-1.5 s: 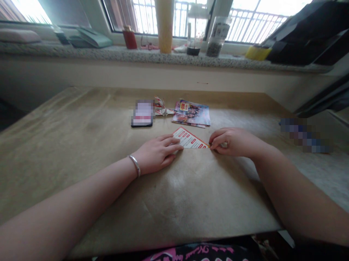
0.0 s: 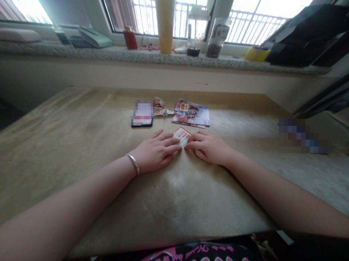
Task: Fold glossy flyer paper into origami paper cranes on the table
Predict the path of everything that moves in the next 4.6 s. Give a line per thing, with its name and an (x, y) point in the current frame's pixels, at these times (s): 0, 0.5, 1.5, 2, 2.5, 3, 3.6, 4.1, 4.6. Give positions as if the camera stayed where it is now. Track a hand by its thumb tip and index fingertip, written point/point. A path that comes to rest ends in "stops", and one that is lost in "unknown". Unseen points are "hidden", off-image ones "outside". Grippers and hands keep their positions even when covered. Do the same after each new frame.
red-edged glossy flyer sheet: (183, 139) (182, 140) (181, 140) (181, 140) (181, 140) (180, 140) (180, 140) (178, 142) (177, 146)
left hand: (174, 155)/(183, 150) (169, 155)/(178, 150) (160, 150)/(168, 152) (153, 148)/(160, 153) (148, 148)/(156, 154) (144, 147)/(148, 153) (147, 149)/(153, 153) (159, 148)/(165, 138) (164, 157)/(169, 147)
right hand: (194, 148)/(185, 149) (195, 149)/(185, 149) (195, 149)/(185, 150) (196, 149)/(186, 150) (196, 149)/(186, 150) (196, 149)/(186, 150) (198, 149)/(188, 151) (195, 146)/(190, 151) (194, 140)/(194, 138)

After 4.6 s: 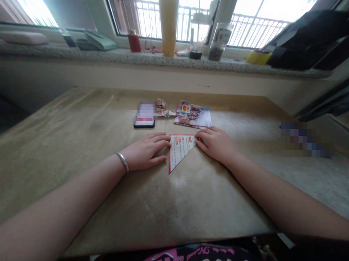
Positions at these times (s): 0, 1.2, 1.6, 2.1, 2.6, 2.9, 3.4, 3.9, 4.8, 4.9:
red-edged glossy flyer sheet: (179, 147) (180, 153) (180, 152) (179, 149) (180, 144) (181, 142) (185, 139) stops
left hand: (167, 158)/(171, 148) (167, 159)/(177, 145) (169, 159)/(174, 146) (171, 154)/(174, 144) (169, 155)/(172, 134) (168, 153)/(169, 140) (169, 153)/(174, 151) (170, 155)/(175, 150) (171, 157)/(179, 143) (170, 155)/(176, 144)
right hand: (196, 141)/(196, 139) (191, 158)/(183, 142) (192, 156)/(184, 146) (193, 163)/(191, 157) (197, 151)/(197, 152) (197, 148)/(198, 149) (200, 143)/(203, 145) (203, 143)/(207, 146) (197, 150)/(183, 147) (197, 150)/(183, 146)

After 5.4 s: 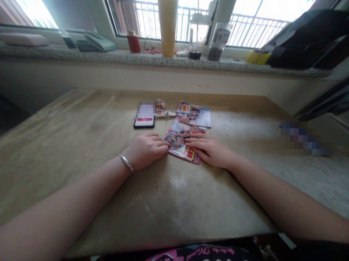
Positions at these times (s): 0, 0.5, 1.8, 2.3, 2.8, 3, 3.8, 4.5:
left hand: (168, 150)/(165, 153) (163, 147)/(163, 148) (171, 160)/(180, 153) (169, 156)/(179, 137) (170, 155)/(180, 150) (171, 155)/(178, 149) (173, 157)/(177, 146) (175, 160)/(181, 148)
right hand: (196, 150)/(184, 147) (200, 151)/(187, 146) (199, 154)/(193, 158) (195, 146)/(194, 149) (194, 144)/(192, 142) (192, 152)/(188, 145) (193, 146)/(185, 142) (193, 146)/(186, 140)

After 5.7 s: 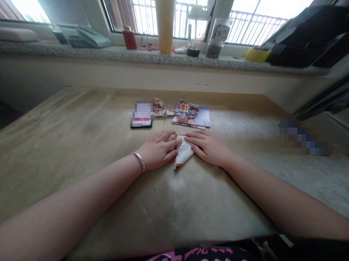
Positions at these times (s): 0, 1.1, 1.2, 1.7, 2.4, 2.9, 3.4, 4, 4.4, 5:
left hand: (177, 152)/(181, 143) (183, 154)/(185, 141) (183, 154)/(185, 141) (184, 157)/(185, 141) (187, 161)/(184, 140) (185, 156)/(185, 141) (185, 158)/(184, 140) stops
right hand: (192, 146)/(184, 139) (194, 148)/(189, 148) (194, 148)/(189, 149) (197, 151)/(194, 154) (201, 153)/(199, 157) (198, 155)/(191, 155) (201, 154)/(198, 157) (205, 149)/(202, 151) (209, 144)/(207, 145) (213, 140)/(212, 142)

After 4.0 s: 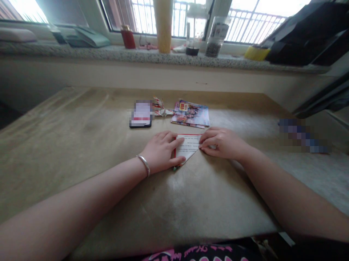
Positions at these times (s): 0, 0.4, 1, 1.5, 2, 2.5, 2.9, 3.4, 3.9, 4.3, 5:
red-edged glossy flyer sheet: (187, 146) (187, 146) (187, 146) (187, 146) (186, 147) (185, 141) (184, 140) (184, 140) (183, 141) stops
left hand: (184, 159)/(183, 141) (184, 159)/(183, 141) (184, 159)/(183, 141) (184, 159)/(183, 141) (184, 159)/(183, 141) (180, 157)/(184, 148) (175, 149)/(182, 150) (179, 152)/(186, 151) (177, 154)/(184, 153) (173, 153)/(180, 152) (162, 151)/(169, 153)
right hand: (203, 149)/(201, 150) (208, 143)/(206, 144) (212, 139)/(211, 141) (214, 136)/(214, 139) (204, 147)/(200, 145) (199, 147)/(196, 146) (193, 150)/(189, 151) stops

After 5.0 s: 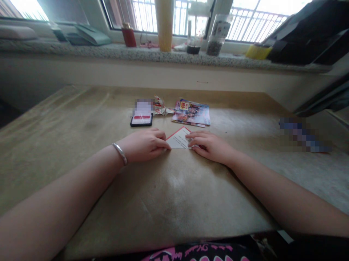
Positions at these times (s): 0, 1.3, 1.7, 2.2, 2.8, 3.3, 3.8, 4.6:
left hand: (164, 148)/(170, 151) (147, 147)/(152, 153) (159, 148)/(165, 146) (163, 149)/(168, 151) (170, 153)/(178, 148) (163, 153)/(167, 152) (160, 146)/(162, 152) (167, 148)/(171, 135)
right hand: (195, 148)/(189, 149) (196, 148)/(190, 149) (194, 148)/(189, 149) (197, 148)/(189, 151) (194, 145)/(187, 147) (209, 142)/(201, 147) (216, 139)/(210, 146) (198, 143)/(197, 137)

